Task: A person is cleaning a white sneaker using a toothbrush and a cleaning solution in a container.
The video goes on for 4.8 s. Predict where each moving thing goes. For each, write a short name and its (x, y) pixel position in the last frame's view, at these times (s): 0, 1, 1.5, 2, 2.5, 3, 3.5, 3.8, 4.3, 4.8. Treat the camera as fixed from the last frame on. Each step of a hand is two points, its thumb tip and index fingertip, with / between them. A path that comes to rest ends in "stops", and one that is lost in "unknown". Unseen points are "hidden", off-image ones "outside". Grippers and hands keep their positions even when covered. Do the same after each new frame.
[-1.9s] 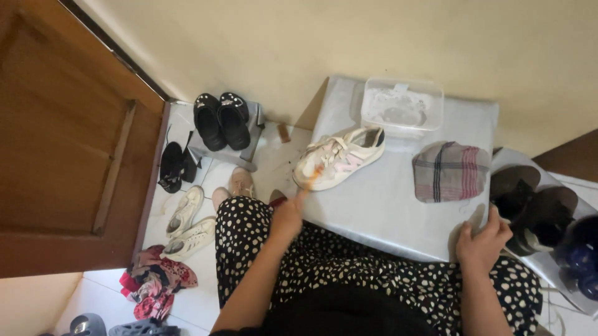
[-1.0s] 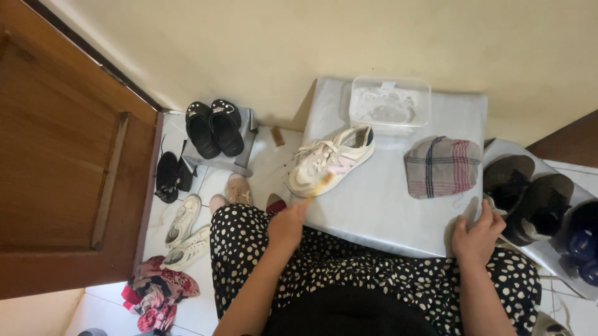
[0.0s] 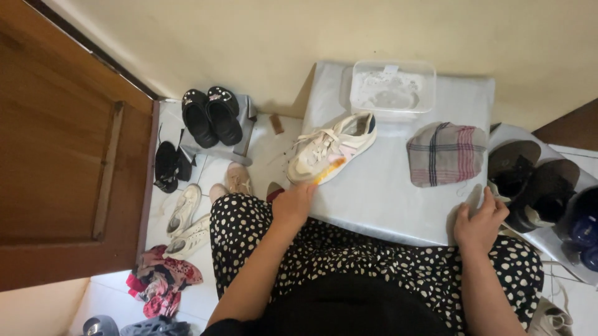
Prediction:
orange toothbrush: (320, 177) (337, 168) (349, 163) (345, 153) (354, 153) (348, 166) (339, 157) (322, 155) (342, 167) (327, 154)
left hand: (313, 187)/(307, 194) (330, 174)/(317, 184) (342, 168)/(331, 177) (339, 162)/(327, 170) (348, 159)/(336, 170) (343, 170)/(332, 179) (333, 168)/(321, 177) (315, 164)/(307, 172) (331, 176)/(321, 187) (317, 166)/(313, 177)
right hand: (466, 206)/(489, 190) (496, 203)/(536, 203) (490, 199)/(529, 199) (489, 201)/(529, 197) (484, 201)/(527, 197) stops

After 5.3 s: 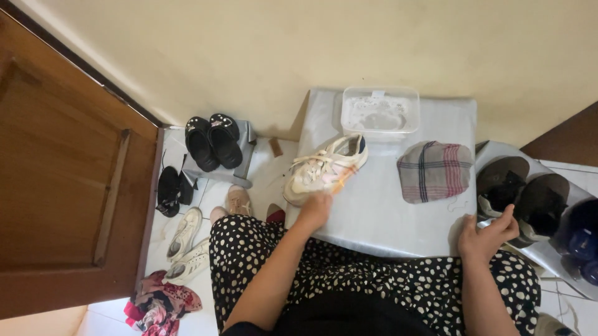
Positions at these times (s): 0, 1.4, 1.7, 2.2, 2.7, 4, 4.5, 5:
orange toothbrush: (336, 187) (327, 188) (320, 179) (326, 203) (310, 188) (348, 121) (349, 128) (344, 127)
left hand: (329, 197)/(327, 204) (320, 199)/(319, 208) (312, 195)/(312, 203) (314, 210)/(312, 220) (299, 202)/(296, 212) (340, 112)/(339, 117) (344, 121)/(343, 121) (335, 136)/(337, 133)
right hand: (473, 217)/(512, 209) (475, 219)/(510, 208) (473, 219)/(509, 209) (474, 218)/(509, 208) (475, 217)/(509, 206) (463, 222)/(483, 202) (463, 222)/(480, 204) (465, 223)/(477, 204)

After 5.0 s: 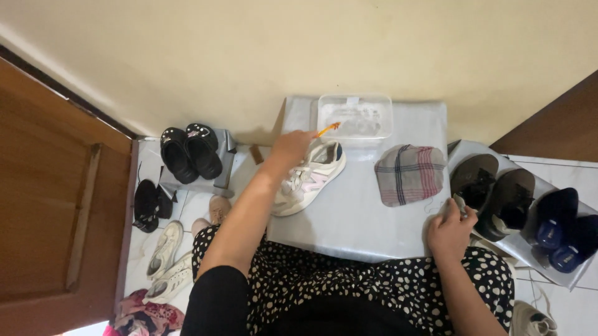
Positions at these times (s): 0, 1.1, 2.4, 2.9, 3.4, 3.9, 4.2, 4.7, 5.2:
orange toothbrush: (320, 133) (281, 137) (269, 188) (273, 185) (277, 186) (272, 181) (265, 186) (271, 183) (276, 187)
left hand: (312, 142)/(314, 139) (276, 166)/(274, 148) (264, 204)/(266, 191) (264, 206)/(267, 192) (269, 205)/(272, 190) (265, 203)/(265, 190) (259, 205)/(259, 191) (265, 206)/(266, 189) (270, 206)/(271, 189)
right hand: (442, 220)/(452, 201) (443, 215)/(453, 200) (444, 213)/(454, 200) (444, 214)/(454, 201) (445, 215)/(455, 202) (438, 211)/(462, 194) (414, 214)/(431, 191) (396, 214)/(412, 192) (397, 213)/(415, 190)

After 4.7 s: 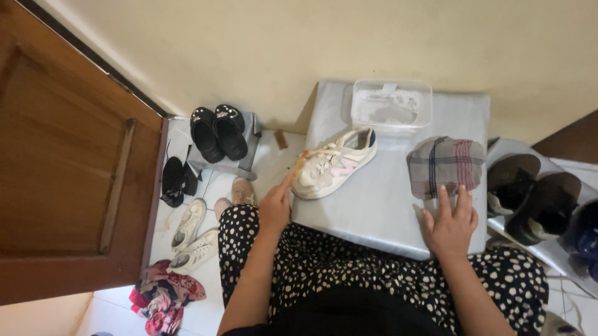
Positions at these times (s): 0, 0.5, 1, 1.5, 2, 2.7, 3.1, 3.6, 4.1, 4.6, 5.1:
orange toothbrush: (295, 167) (300, 172) (291, 168) (305, 169) (295, 168) (294, 170) (298, 172) (295, 178) (297, 178) (306, 190) (335, 196)
left hand: (287, 190)/(289, 173) (292, 190)/(294, 174) (283, 188)/(283, 173) (295, 188)/(298, 173) (285, 186)/(288, 171) (285, 192)/(287, 175) (286, 193)/(291, 174) (282, 198)/(288, 180) (284, 199)/(290, 181) (292, 206)/(300, 190) (322, 201)/(328, 198)

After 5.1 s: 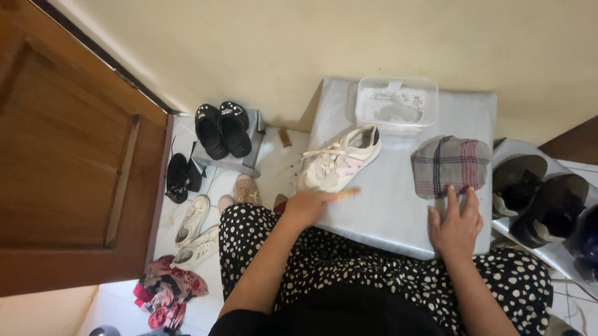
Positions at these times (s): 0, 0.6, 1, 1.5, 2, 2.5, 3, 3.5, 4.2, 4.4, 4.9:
orange toothbrush: (337, 196) (348, 157) (358, 165) (352, 162) (346, 164) (325, 189) (329, 177) (327, 180) (318, 178) (318, 177) (311, 181)
left hand: (325, 200)/(330, 197) (330, 175)/(340, 161) (344, 168)/(355, 164) (345, 165)/(353, 159) (329, 168)/(339, 168) (317, 182)/(318, 183) (309, 179)/(320, 178) (311, 181)/(321, 180) (302, 177)/(307, 176) (304, 177)/(310, 174) (300, 179)/(306, 175)

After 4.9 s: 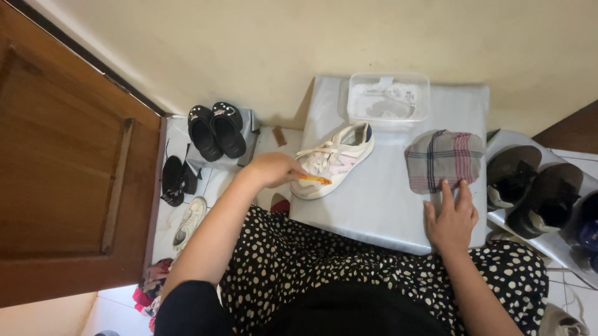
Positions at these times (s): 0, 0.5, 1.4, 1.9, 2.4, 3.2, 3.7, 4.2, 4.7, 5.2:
orange toothbrush: (308, 177) (310, 172) (316, 195) (373, 153) (369, 130) (305, 119) (322, 171) (321, 173) (301, 178) (308, 178)
white sneaker with pink logo: (333, 161) (333, 161) (333, 161) (337, 164) (345, 183) (346, 155) stops
left hand: (297, 176)/(304, 172) (296, 180)/(301, 174) (307, 197)/(305, 192) (364, 153)/(347, 153) (358, 141)/(352, 160) (310, 142)/(315, 139) (308, 197)/(314, 177) (312, 193)/(316, 178) (294, 199)/(298, 179) (291, 203)/(300, 182)

